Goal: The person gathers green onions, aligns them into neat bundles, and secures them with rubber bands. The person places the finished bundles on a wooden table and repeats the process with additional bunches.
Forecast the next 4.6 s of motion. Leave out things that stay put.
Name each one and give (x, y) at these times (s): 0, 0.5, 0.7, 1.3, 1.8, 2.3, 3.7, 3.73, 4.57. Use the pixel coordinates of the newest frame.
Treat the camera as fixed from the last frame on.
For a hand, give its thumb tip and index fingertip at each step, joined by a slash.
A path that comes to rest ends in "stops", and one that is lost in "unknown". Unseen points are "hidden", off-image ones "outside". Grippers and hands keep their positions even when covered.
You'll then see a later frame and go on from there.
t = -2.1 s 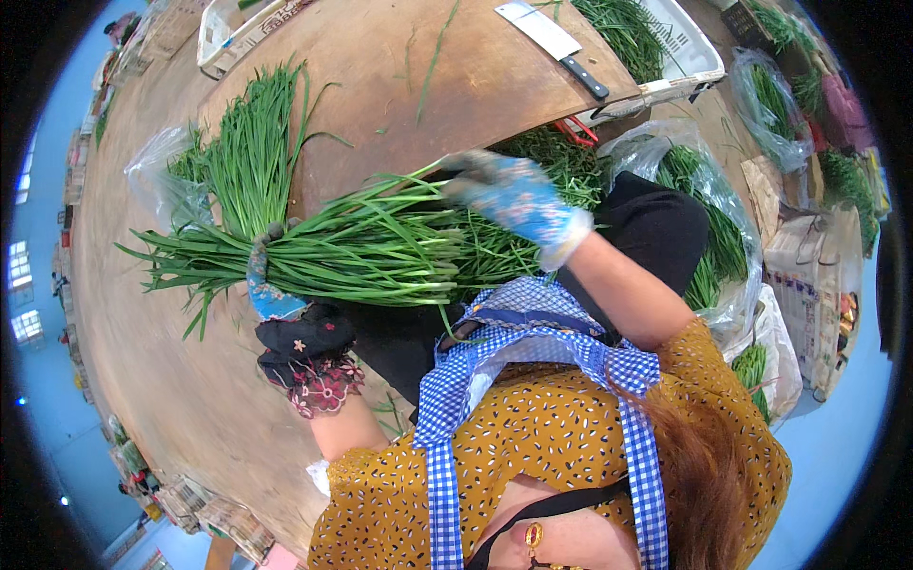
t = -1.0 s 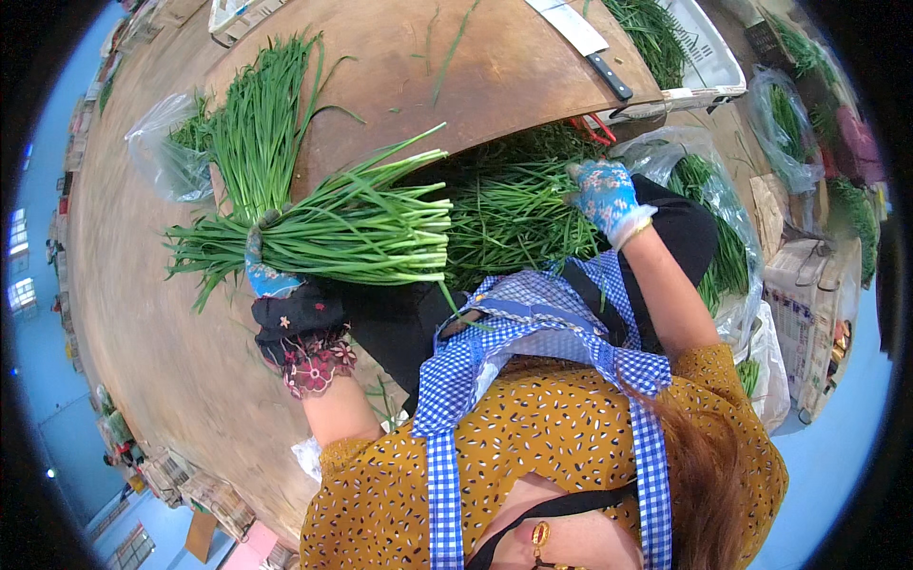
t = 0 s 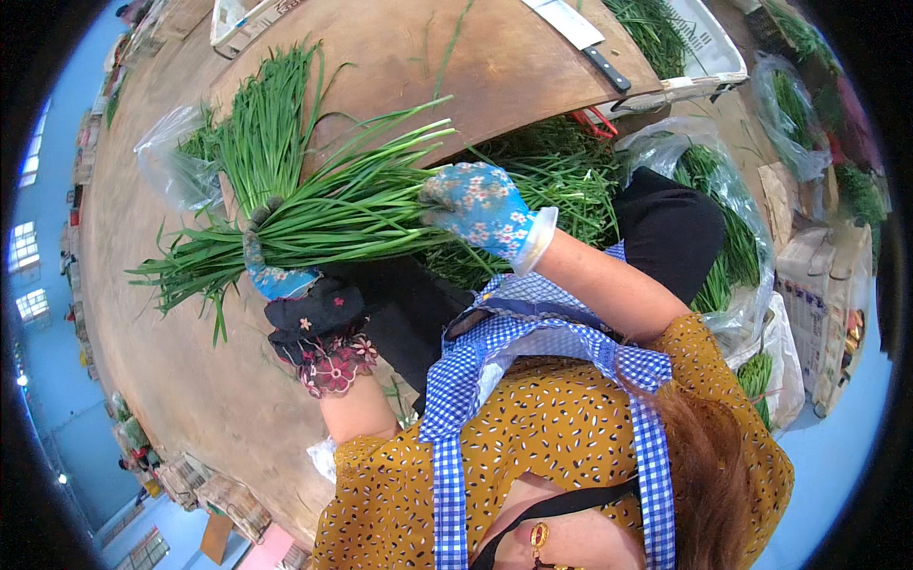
bunch of green onions: (314, 222) (324, 225) (324, 228) (320, 236) (335, 232) (345, 233) (349, 239) (353, 239) (339, 296)
left hand: (246, 239)/(257, 214) (251, 242)/(259, 215) (250, 241)/(257, 216) (254, 247)/(265, 221) (260, 240)/(274, 208) (271, 234)/(283, 212) (271, 247)/(278, 230) (273, 249)/(278, 232) (271, 307)/(280, 321)
right hand: (428, 219)/(432, 199) (473, 189)/(474, 175) (459, 200)/(460, 183) (580, 159)/(585, 159) (428, 180)/(420, 175) (441, 191)/(437, 170) (462, 182)/(452, 174) (469, 179)/(454, 172) (595, 181)/(585, 183)

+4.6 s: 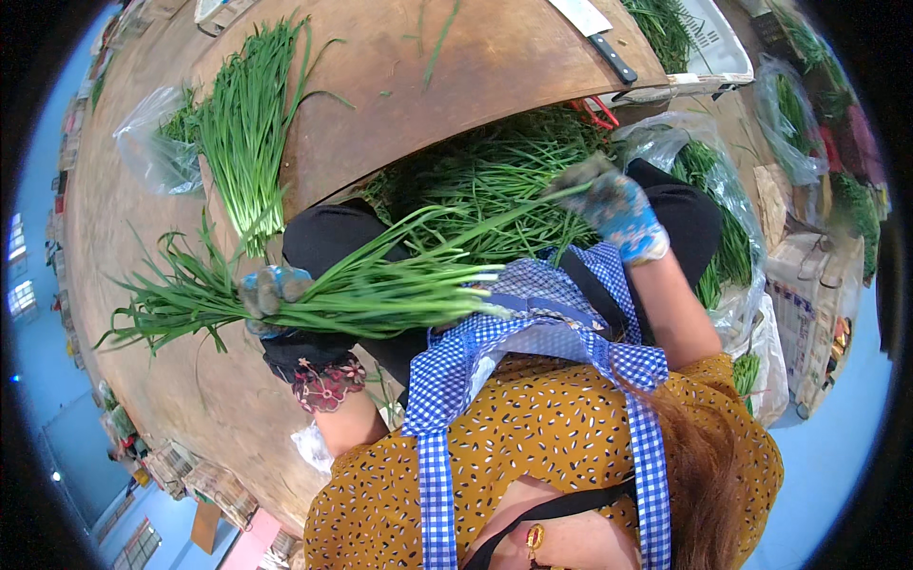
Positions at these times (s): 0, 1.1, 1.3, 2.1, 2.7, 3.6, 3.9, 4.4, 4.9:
bunch of green onions: (325, 296) (325, 284) (310, 225) (308, 209) (304, 226) (297, 214) (302, 214) (292, 194) (274, 215)
left hand: (254, 310)/(263, 324) (246, 260)/(238, 265) (228, 250)/(243, 220) (259, 224)/(279, 194) (245, 229)/(263, 202) (235, 222)/(257, 192) (244, 221)/(270, 197) (230, 215)/(253, 186) (230, 222)/(252, 194)
right hand: (597, 179)/(586, 180) (408, 243)/(371, 224) (479, 220)/(469, 232) (433, 176)/(423, 167) (556, 132)/(557, 131) (417, 213)/(385, 194) (438, 209)/(423, 207) (418, 203)/(398, 177) (520, 214)/(509, 190)

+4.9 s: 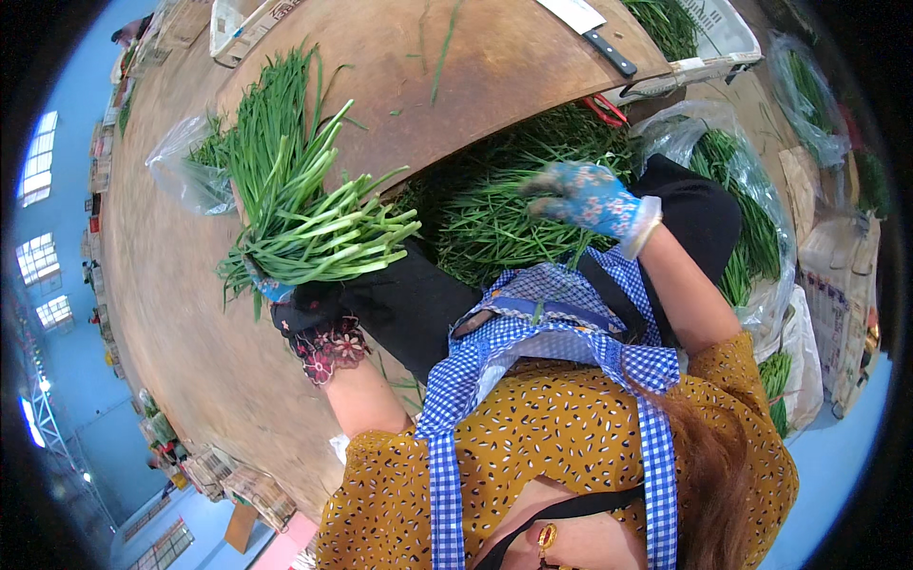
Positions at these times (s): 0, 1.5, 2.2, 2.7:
bunch of green onions: (302, 232) (318, 207) (323, 211) (327, 215)
right hand: (527, 219)/(516, 196) (513, 198)/(508, 177) (475, 155)/(465, 150) (434, 224)/(423, 208)

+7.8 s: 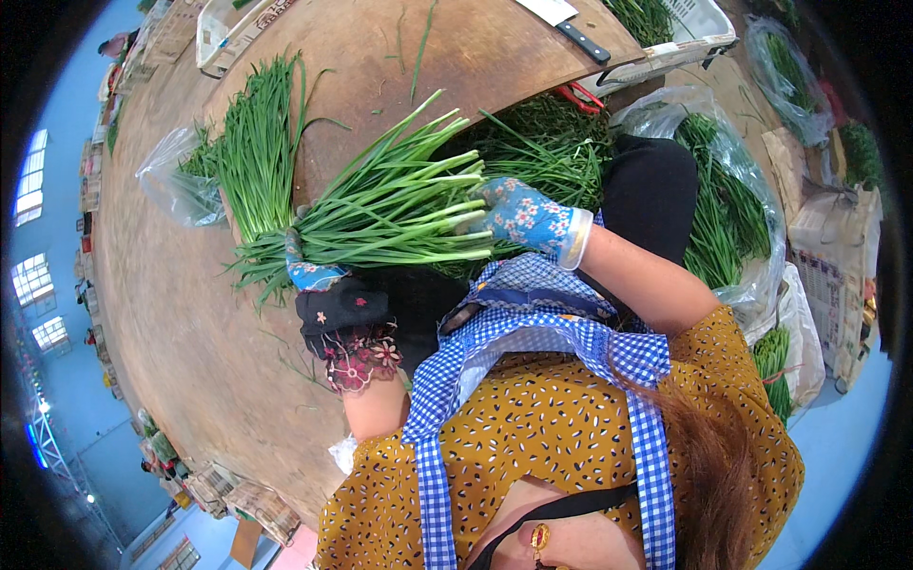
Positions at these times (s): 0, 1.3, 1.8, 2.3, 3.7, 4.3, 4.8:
bunch of green onions: (357, 214) (335, 229) (357, 226) (356, 236) (330, 226) (327, 225) (321, 221)
right hand: (452, 236)/(461, 224) (549, 186)/(542, 153) (451, 217)/(441, 203) (472, 228)/(462, 214) (600, 187)/(607, 178) (453, 209)/(436, 205) (521, 200)/(519, 195)

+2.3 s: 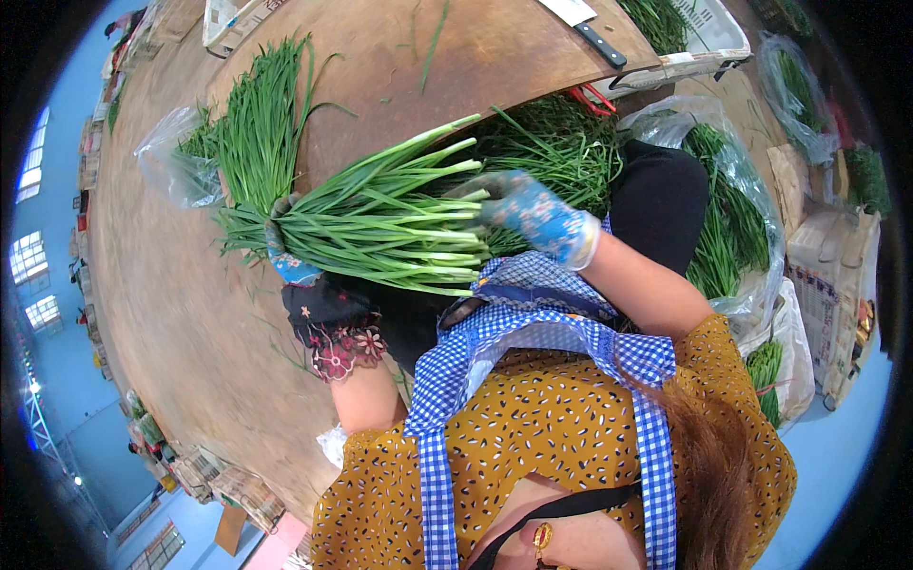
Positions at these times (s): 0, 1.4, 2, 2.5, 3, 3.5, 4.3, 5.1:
bunch of green onions: (351, 222) (326, 211) (322, 209) (316, 206) (325, 202) (365, 202) (436, 95) (444, 104)
left hand: (264, 229)/(276, 212) (251, 232)/(260, 212) (257, 221)/(269, 193) (254, 231)/(267, 204) (257, 233)/(268, 208) (290, 180)/(308, 163) (430, 196)/(438, 193) (488, 175)/(499, 169)
right hand: (469, 219)/(459, 206) (601, 188)/(608, 179) (450, 200)/(433, 195) (520, 194)/(518, 189) (513, 194)/(510, 192) (508, 134)/(492, 106) (506, 150)/(523, 129) (521, 179)/(522, 159)

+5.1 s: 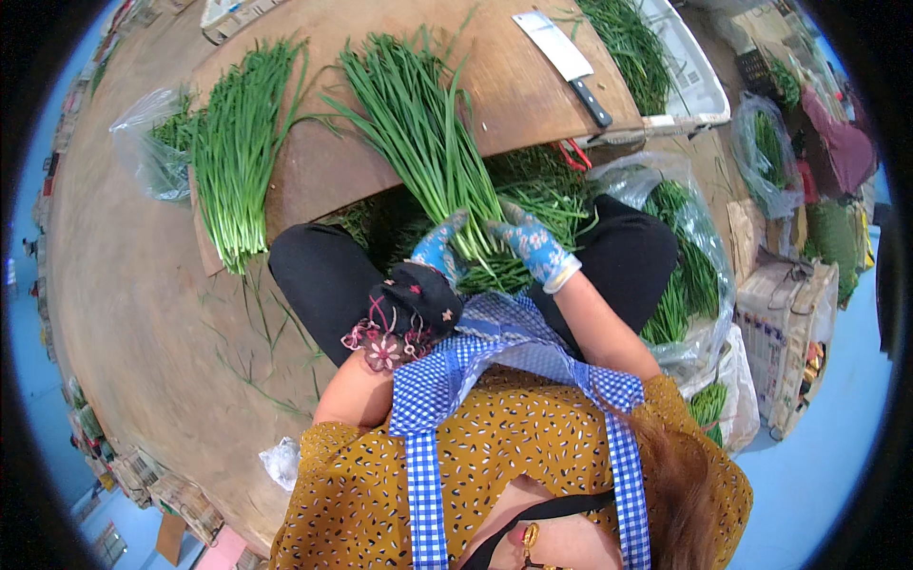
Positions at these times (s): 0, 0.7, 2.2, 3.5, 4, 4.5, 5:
bunch of green onions: (422, 140) (423, 152) (417, 133) (398, 141) (403, 143) stops
left hand: (454, 216)/(465, 211) (467, 227)/(488, 220) (450, 228)/(478, 214) (421, 228)/(456, 215) (423, 236)/(444, 219) (418, 235)/(447, 222) (419, 232)/(448, 212)
right hand: (486, 224)/(489, 203) (477, 248)/(478, 243) (499, 162)/(496, 164) (468, 200)/(473, 183) (461, 207)/(468, 205) (468, 213)/(474, 206) (479, 196)/(479, 191)

